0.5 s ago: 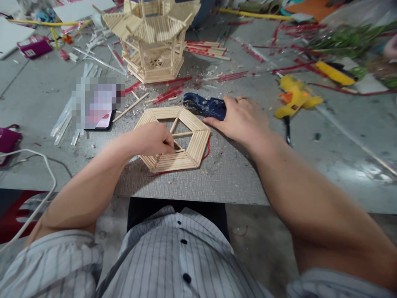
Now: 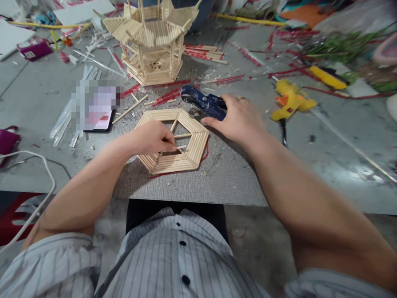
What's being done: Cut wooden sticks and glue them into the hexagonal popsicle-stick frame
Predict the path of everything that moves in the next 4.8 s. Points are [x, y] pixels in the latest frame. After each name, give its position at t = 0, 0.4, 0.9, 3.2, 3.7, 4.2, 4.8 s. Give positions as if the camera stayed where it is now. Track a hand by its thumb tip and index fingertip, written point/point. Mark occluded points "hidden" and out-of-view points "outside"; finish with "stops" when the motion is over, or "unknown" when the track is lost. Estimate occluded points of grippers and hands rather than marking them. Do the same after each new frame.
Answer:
dark blue cutting pliers: [208, 103] [208, 99] [203, 109] [193, 115] [193, 116] [213, 97] [210, 105]
short wooden stick piece: [179, 147] [171, 116] [177, 114] hidden [170, 117] [175, 133] [180, 151]
left hand: [173, 148]/[172, 151] [173, 122]/[180, 118] [178, 117]/[180, 116] unknown
right hand: [202, 120]/[215, 100] [209, 117]/[211, 92] [196, 125]/[200, 115] [203, 132]/[201, 113] [201, 131]/[202, 118] [206, 115]/[220, 100] [201, 119]/[219, 105]

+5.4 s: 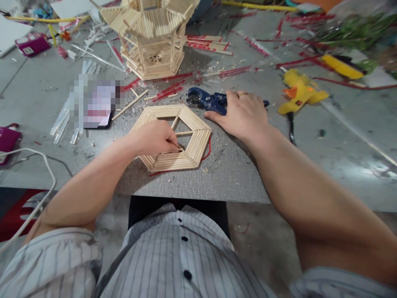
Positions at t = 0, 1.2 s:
short wooden stick piece: [180, 149] [177, 138]
left hand: [176, 150]/[177, 155] [176, 142]/[177, 145]

